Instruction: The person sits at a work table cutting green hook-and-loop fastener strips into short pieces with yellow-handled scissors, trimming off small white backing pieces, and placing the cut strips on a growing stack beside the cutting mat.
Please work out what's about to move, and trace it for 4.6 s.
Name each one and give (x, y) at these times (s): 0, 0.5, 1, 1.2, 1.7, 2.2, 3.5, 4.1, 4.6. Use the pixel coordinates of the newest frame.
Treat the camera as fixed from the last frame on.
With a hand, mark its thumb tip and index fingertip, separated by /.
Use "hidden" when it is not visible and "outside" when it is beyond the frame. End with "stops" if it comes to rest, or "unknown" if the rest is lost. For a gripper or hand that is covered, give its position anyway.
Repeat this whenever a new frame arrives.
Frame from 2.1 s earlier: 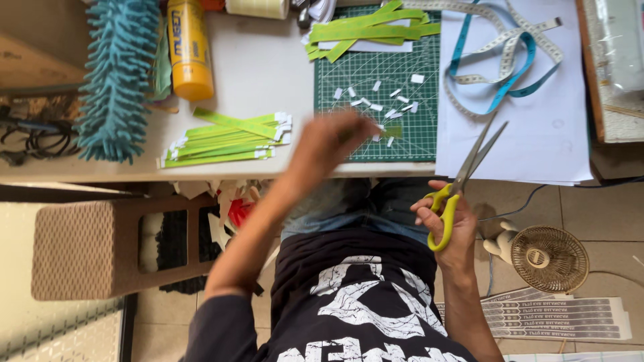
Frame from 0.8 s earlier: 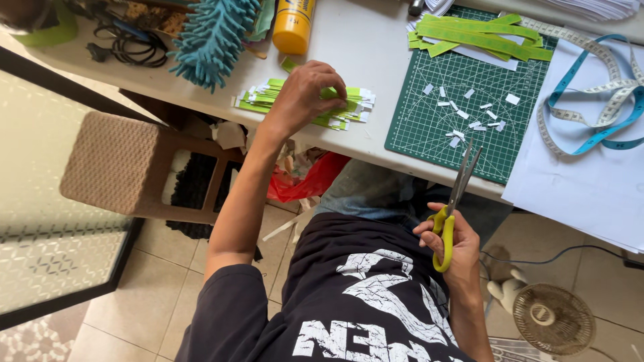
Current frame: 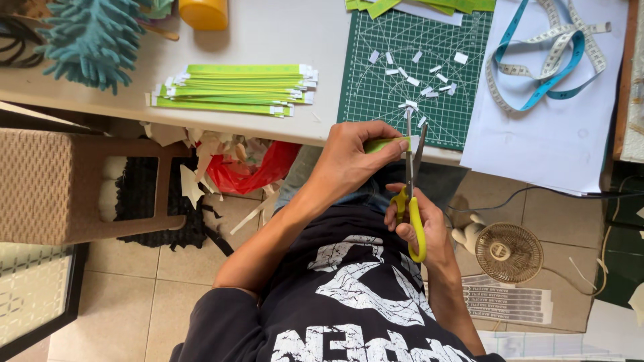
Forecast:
yellow-handled scissors: (411, 193) (407, 188) (408, 188) (408, 188) (409, 187) (409, 188) (452, 172) (473, 181) (413, 190)
green fastener strip: (380, 146) (376, 150) (377, 152) (377, 152) (375, 150) (376, 150) (404, 170) (399, 169) (371, 148)
left hand: (404, 141)/(403, 138) (399, 148)/(398, 144) (400, 150)/(398, 145) (400, 150)/(398, 146) (400, 149)/(400, 146) (400, 147)/(400, 144) (405, 171)/(414, 156) (367, 149)/(367, 143) (388, 140)/(393, 131)
right hand: (400, 229)/(389, 189) (392, 222)/(388, 185) (393, 221)/(388, 185) (393, 220)/(389, 187) (391, 219)/(389, 189) (390, 218)/(390, 192) (421, 193)/(431, 165) (433, 199)/(451, 171) (399, 224)/(393, 189)

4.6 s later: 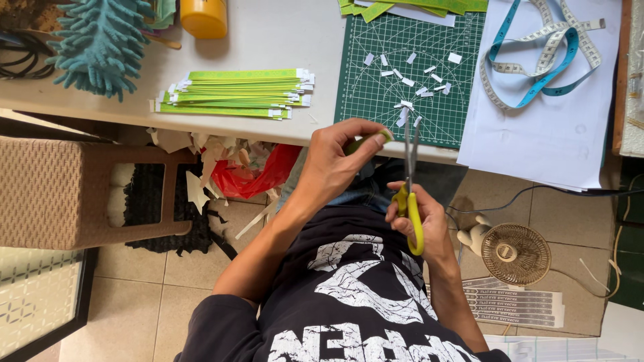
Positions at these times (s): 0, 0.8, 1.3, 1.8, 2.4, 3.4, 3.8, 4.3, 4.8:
yellow-handled scissors: (409, 188) (405, 188) (403, 188) (403, 188) (403, 188) (404, 186) (433, 182) (434, 184) (446, 181)
green fastener strip: (360, 144) (373, 149) (370, 152) (369, 150) (368, 149) (371, 148) (383, 152) outside outside
left hand: (381, 138)/(386, 129) (392, 151)/(395, 137) (392, 152)/(394, 140) (390, 151)/(393, 139) (390, 150)/(392, 136) (389, 145)/(391, 139) (387, 146)/(395, 137) outside unknown
right hand: (395, 221)/(390, 187) (390, 223)/(386, 187) (391, 222)/(385, 188) (387, 220)/(385, 193) (385, 220)/(386, 195) (386, 216)/(388, 196) (414, 206)/(410, 179) (418, 207)/(412, 181) (429, 208)/(420, 181)

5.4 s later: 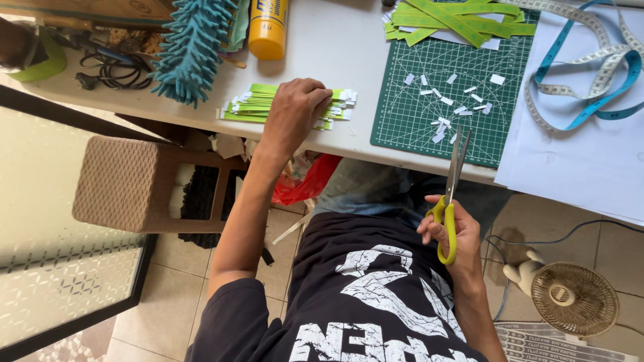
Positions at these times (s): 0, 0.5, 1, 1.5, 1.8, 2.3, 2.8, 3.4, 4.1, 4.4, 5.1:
yellow-handled scissors: (449, 199) (448, 198) (449, 199) (447, 202) (442, 200) (442, 199) (443, 199) (442, 198) (443, 197) (441, 196) (489, 195)
green fastener strip: (274, 90) (289, 90) (356, 92) (412, 150) (414, 158) (415, 161) (416, 161) (415, 159) (415, 158) (413, 157) (443, 209)
left hand: (328, 101)/(327, 95) (328, 93)/(326, 89) (373, 99)/(365, 95) (432, 152)/(436, 138) (435, 157)/(438, 147) (436, 159)/(438, 151) (437, 160)/(440, 151) (437, 158)/(439, 149) (437, 156)/(439, 148) (435, 155)/(437, 147) (446, 208)/(465, 186)
right hand: (431, 223)/(427, 199) (430, 223)/(426, 198) (433, 222)/(430, 198) (432, 232)/(425, 199) (426, 231)/(421, 198) (424, 229)/(423, 197) (424, 226)/(423, 199) (420, 225)/(421, 203) (421, 224)/(422, 205) (421, 222)/(421, 206) (451, 215)/(464, 189)

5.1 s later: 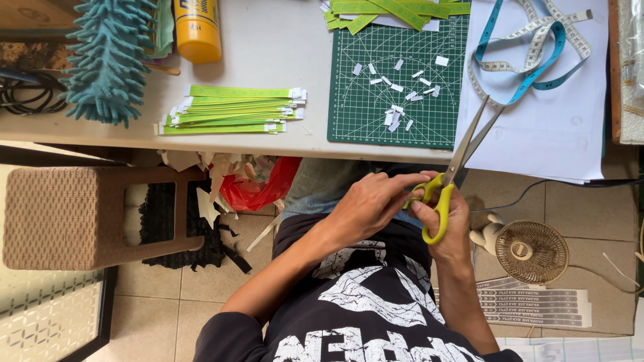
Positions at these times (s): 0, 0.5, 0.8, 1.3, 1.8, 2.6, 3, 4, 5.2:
yellow-handled scissors: (449, 178) (465, 180) (418, 187) (401, 194) (401, 191) (400, 191) (401, 191) (398, 189) (465, 166)
green fastener strip: (408, 199) (387, 178) (366, 159) (363, 153) (368, 158) (369, 159) (368, 159) (364, 154) (420, 187)
left hand: (411, 199)/(425, 175) (367, 163)/(364, 158) (365, 139)/(374, 139) (384, 149)/(386, 142) (389, 157)/(387, 143) (391, 159)/(388, 146) (390, 159)/(389, 146) (385, 150)/(385, 141) (419, 194)/(427, 180)
right hand: (416, 203)/(425, 175) (424, 203)/(438, 175) (395, 218)/(399, 184) (391, 231)/(382, 194) (389, 227)/(383, 191) (388, 225)/(383, 195) (387, 225)/(384, 197) (383, 221)/(382, 198) (427, 191)/(441, 162)

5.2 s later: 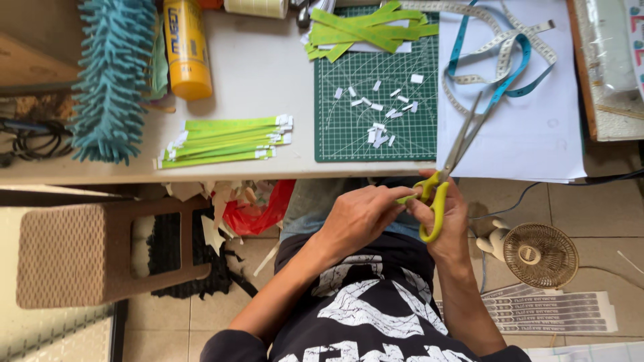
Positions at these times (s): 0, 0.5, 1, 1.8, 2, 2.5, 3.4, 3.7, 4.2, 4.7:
yellow-handled scissors: (445, 175) (447, 182) (396, 192) (381, 198) (385, 196) (394, 196) (384, 204) stops
green fastener strip: (404, 199) (379, 19) (362, 32) hidden hidden hidden hidden hidden hidden hidden
green fastener strip: hidden hidden hidden (241, 105) (281, 133) (328, 165) (341, 175) stops
left hand: (401, 206)/(407, 192) (384, 29)/(382, 18) (277, 101)/(274, 92) (255, 100)/(250, 95) (297, 122)/(289, 122) (346, 161)/(347, 157) (361, 172)/(362, 160) stops
right hand: (412, 202)/(423, 173) (422, 208)/(422, 184) (385, 220)/(384, 197) (373, 227)/(373, 203) (375, 225)/(375, 202) (383, 227)/(379, 199) (374, 238)/(366, 205) (373, 237)/(366, 205) (371, 233)/(368, 208) (372, 234)/(368, 209)

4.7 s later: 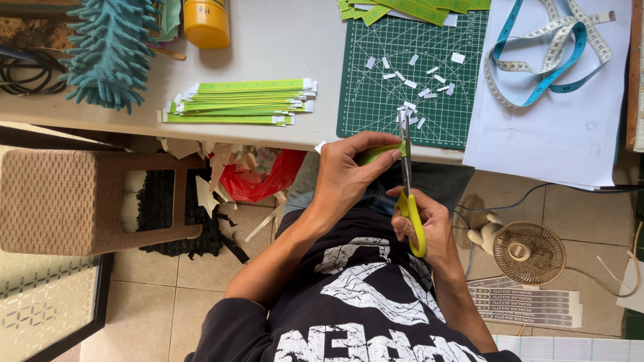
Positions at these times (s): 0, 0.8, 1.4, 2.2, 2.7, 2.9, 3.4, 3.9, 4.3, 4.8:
yellow-handled scissors: (408, 187) (411, 181) (457, 170) (466, 175) (408, 189) stops
green fastener strip: (370, 154) (372, 146) (399, 188) (383, 162) (368, 143) (367, 147) (372, 154) stops
left hand: (396, 153)/(398, 139) (401, 144)/(401, 132) (414, 195)/(420, 168) (362, 126)/(368, 121) (385, 142)/(387, 128) (391, 147)/(392, 132) (396, 153)/(399, 140) stops
right hand: (392, 221)/(388, 194) (394, 210)/(393, 193) (421, 195)/(435, 167) (422, 200)/(437, 171) (397, 225)/(391, 187) (398, 227)/(391, 186) (397, 223)/(390, 185) (394, 223)/(391, 185) (392, 221)/(391, 191) (390, 221)/(391, 193)

